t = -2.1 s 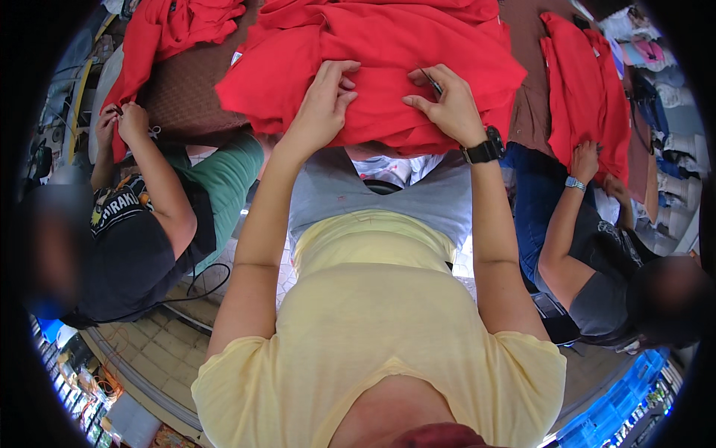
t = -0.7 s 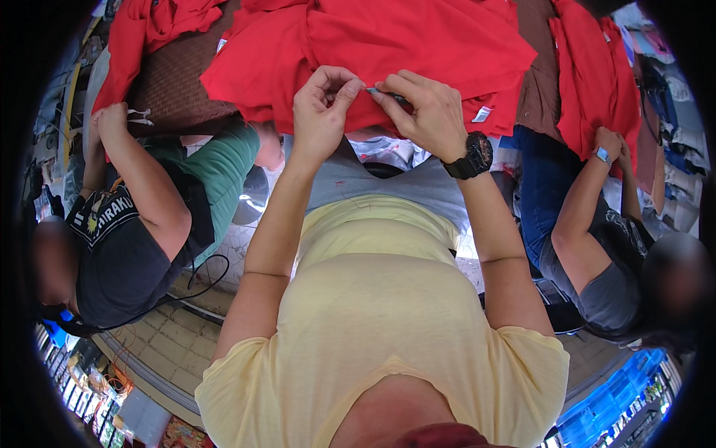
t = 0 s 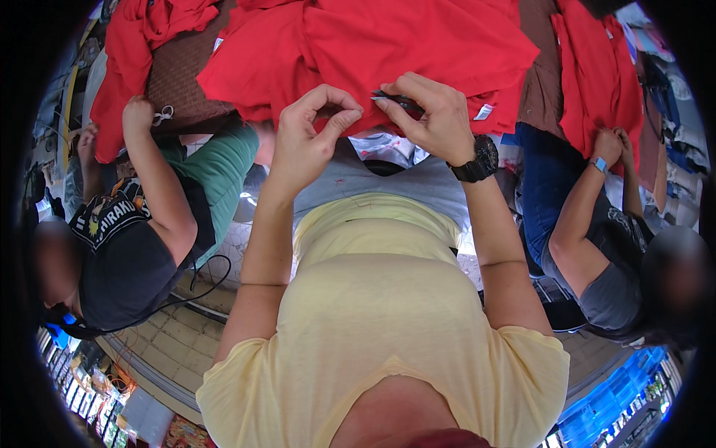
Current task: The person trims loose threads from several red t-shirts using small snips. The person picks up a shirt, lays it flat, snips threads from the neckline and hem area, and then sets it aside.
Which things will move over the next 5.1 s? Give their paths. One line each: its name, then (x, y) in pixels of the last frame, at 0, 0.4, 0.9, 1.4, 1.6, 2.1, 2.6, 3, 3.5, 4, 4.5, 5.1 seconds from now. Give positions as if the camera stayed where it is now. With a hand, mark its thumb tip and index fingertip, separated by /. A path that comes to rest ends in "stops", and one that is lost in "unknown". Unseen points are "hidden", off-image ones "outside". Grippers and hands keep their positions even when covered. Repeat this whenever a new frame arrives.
red t-shirt: (378, 47) (378, 47) (376, 42) (376, 45) (375, 45) (368, 45) (369, 57) (366, 60) (373, 38) (367, 10) (385, 10) (383, 7)
small black thread snips: (397, 101) (391, 103) (408, 84) (396, 94) (385, 92) (377, 93) (391, 124) (410, 121) (556, 103) (466, 34) (452, 44) (412, 36)
left hand: (354, 113)/(352, 111) (366, 120)/(364, 117) (358, 94)/(348, 87) (349, 94)/(347, 92) (351, 96)/(351, 94) (353, 101)/(351, 99) (343, 133)/(326, 107) (315, 132)/(308, 121) (296, 88)/(295, 73) (322, 39)/(309, 26) (386, 40)/(384, 30) (370, 25)/(371, 23)
right hand: (385, 103)/(392, 92) (379, 102)/(387, 98) (384, 93)/(402, 73) (381, 99)/(391, 87) (374, 96)/(384, 89) (370, 95)/(382, 93) (393, 129)/(389, 106) (410, 126)/(408, 104) (523, 80)/(532, 67) (437, 23)/(443, 8) (429, 47)/(438, 28) (401, 38)/(413, 33)

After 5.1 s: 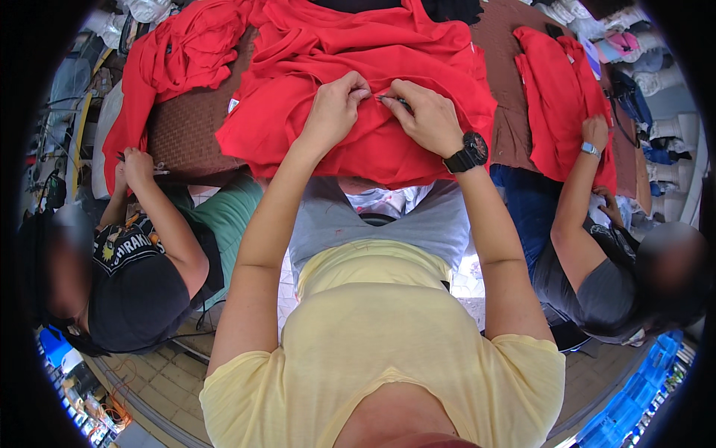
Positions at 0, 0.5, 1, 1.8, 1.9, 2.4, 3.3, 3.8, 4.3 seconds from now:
red t-shirt: (371, 76) (372, 76) (369, 81) (374, 79) (374, 79) (371, 76) (360, 82) (363, 90) (374, 95)
small black thread snips: (396, 101) (393, 99) (411, 83) (416, 104) (409, 103) (402, 104) (458, 40) (497, 103) (438, 147)
left hand: (362, 92)/(362, 90) (364, 90)/(365, 90) (388, 124)/(371, 113) (366, 102)/(367, 104) (366, 100)/(368, 102) (370, 100)/(371, 102) (283, 69)/(276, 63) (366, 177)/(365, 156) (406, 143)/(401, 123)
right hand: (387, 103)/(396, 98) (384, 101)/(391, 97) (405, 82)/(403, 81) (401, 100)/(404, 96) (395, 103)/(400, 97) (388, 103)/(394, 100) (446, 33)/(453, 25) (482, 96)/(489, 83) (423, 139)/(428, 143)

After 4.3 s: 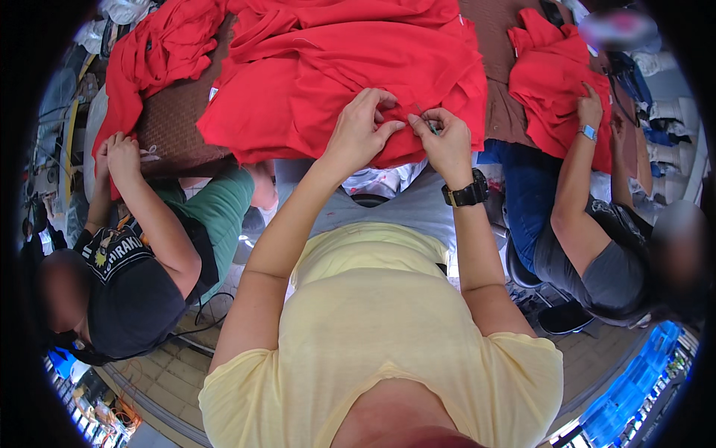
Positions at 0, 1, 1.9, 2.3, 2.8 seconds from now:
small black thread snips: (432, 125) (439, 126) (404, 145) (406, 142) (439, 125)
left hand: (397, 122)/(391, 101) (400, 119)/(399, 120) (396, 118)/(396, 120) (398, 122)/(399, 122) (381, 140)/(374, 113)
right hand: (415, 117)/(421, 121) (420, 122)/(424, 124) (415, 126)/(394, 152) (413, 117)/(402, 150) (416, 118)/(419, 131)

